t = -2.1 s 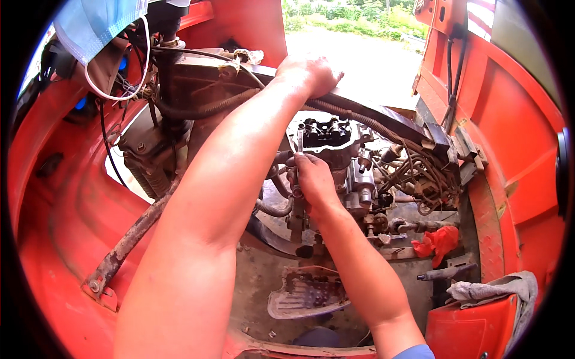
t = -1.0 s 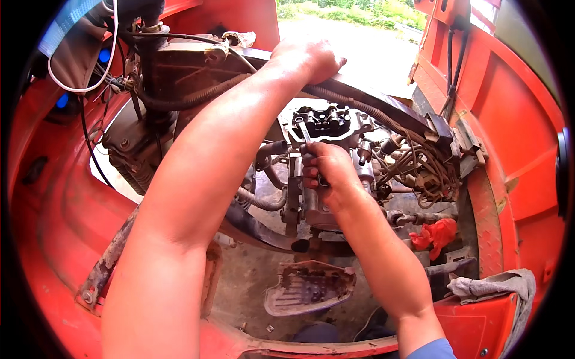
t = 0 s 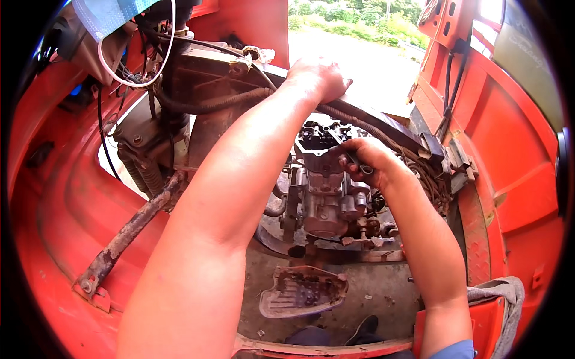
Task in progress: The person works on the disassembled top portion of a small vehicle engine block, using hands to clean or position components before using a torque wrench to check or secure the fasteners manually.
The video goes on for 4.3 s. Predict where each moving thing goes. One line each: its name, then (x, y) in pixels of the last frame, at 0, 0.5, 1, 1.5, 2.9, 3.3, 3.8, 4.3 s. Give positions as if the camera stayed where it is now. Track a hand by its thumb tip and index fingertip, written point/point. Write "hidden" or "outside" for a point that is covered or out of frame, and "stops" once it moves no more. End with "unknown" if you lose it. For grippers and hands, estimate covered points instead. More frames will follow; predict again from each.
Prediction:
metal ring spanner: (346, 150) (295, 140) (348, 146) (295, 143) (305, 150) (347, 145) (325, 157) (329, 151)
right hand: (344, 147)/(336, 152) (289, 142)/(277, 143) (337, 144)/(339, 148) (298, 145)/(286, 143) (311, 141)/(302, 146) (344, 145)/(337, 151) (325, 151)/(316, 154) (329, 145)/(319, 148)

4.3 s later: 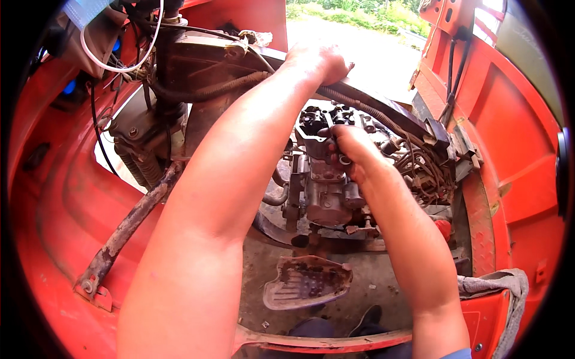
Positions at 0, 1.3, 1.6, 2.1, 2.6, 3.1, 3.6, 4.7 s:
metal ring spanner: (335, 137) (317, 139) (363, 264) outside hidden hidden hidden hidden
beam torque wrench with red handle: hidden hidden hidden outside outside outside outside (361, 250)
left hand: (352, 62)/(336, 60) (349, 64)/(329, 60) (327, 65)/(319, 59) (304, 72)/(298, 61) (299, 283)/(306, 275) (364, 352)/(373, 340) outside (342, 119)/(350, 120)
right hand: (334, 131)/(325, 134) (321, 131)/(312, 132) (364, 285)/(350, 284) outside outside outside outside (370, 356)/(377, 334)

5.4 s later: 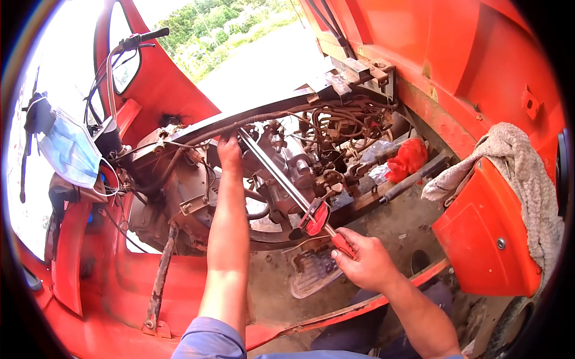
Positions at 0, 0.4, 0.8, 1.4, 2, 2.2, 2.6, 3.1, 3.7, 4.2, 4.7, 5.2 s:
beam torque wrench with red handle: (292, 191) (279, 207) (287, 197) (294, 174) (309, 147) (294, 172) (253, 210) (269, 193) (316, 108) (305, 147) (252, 201) (276, 187)
right hand: (333, 256)/(338, 234) (313, 273)/(319, 252) (340, 263)/(344, 239) (340, 224)/(335, 211) (364, 174)/(360, 174) (329, 229)/(329, 224) (243, 288)/(248, 282) (274, 272)/(279, 263) (375, 104)/(369, 98) (344, 198)/(340, 172) (224, 279)/(228, 265) (277, 247)/(266, 247)

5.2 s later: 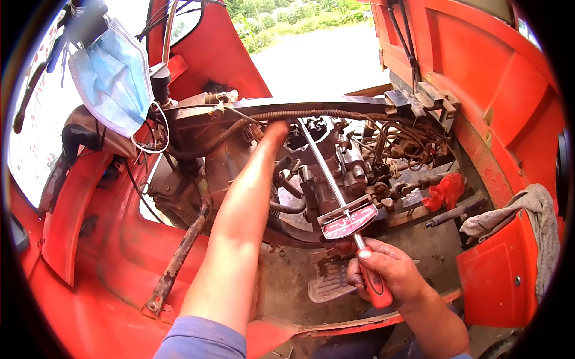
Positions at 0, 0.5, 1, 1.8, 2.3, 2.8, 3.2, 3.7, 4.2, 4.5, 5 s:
beam torque wrench with red handle: (334, 187) (295, 203) (277, 207) (278, 201) (371, 151) (375, 152) (376, 155) (364, 171) (343, 190) (324, 198) (342, 183)
left hand: (293, 111)/(293, 108) (292, 116)/(292, 110) (293, 120)/(294, 113) (291, 132)/(292, 125) (295, 124)/(295, 118) (298, 120)/(297, 116) (299, 121)/(296, 117) (299, 121)/(295, 118) (296, 119)/(291, 117) (299, 117)/(293, 115) (292, 119)/(291, 118)
right hand: (358, 253)/(337, 250) (281, 278)/(278, 285) (243, 286)/(246, 299) (248, 284)/(259, 289) (437, 189)/(419, 192) (431, 186)/(425, 194) (434, 188)/(433, 200) (414, 210)/(408, 225) (371, 245)/(363, 258) (334, 262)/(327, 270) (370, 258)/(374, 257)

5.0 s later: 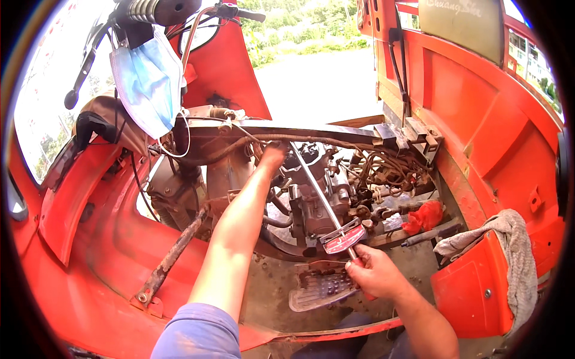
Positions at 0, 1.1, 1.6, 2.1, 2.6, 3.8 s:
beam torque wrench with red handle: (325, 203) (348, 161) (351, 162) (337, 185) (310, 208) (356, 304)
left hand: (285, 142)/(284, 141) (273, 144)/(275, 144) (275, 143)/(279, 147) (274, 146)/(276, 146) (272, 146)/(274, 145) (310, 199)/(321, 194)
right hand: (345, 267)/(349, 267) (400, 175)/(403, 171) (399, 183)/(407, 183) (391, 234)/(391, 231) (339, 275)/(336, 270) outside

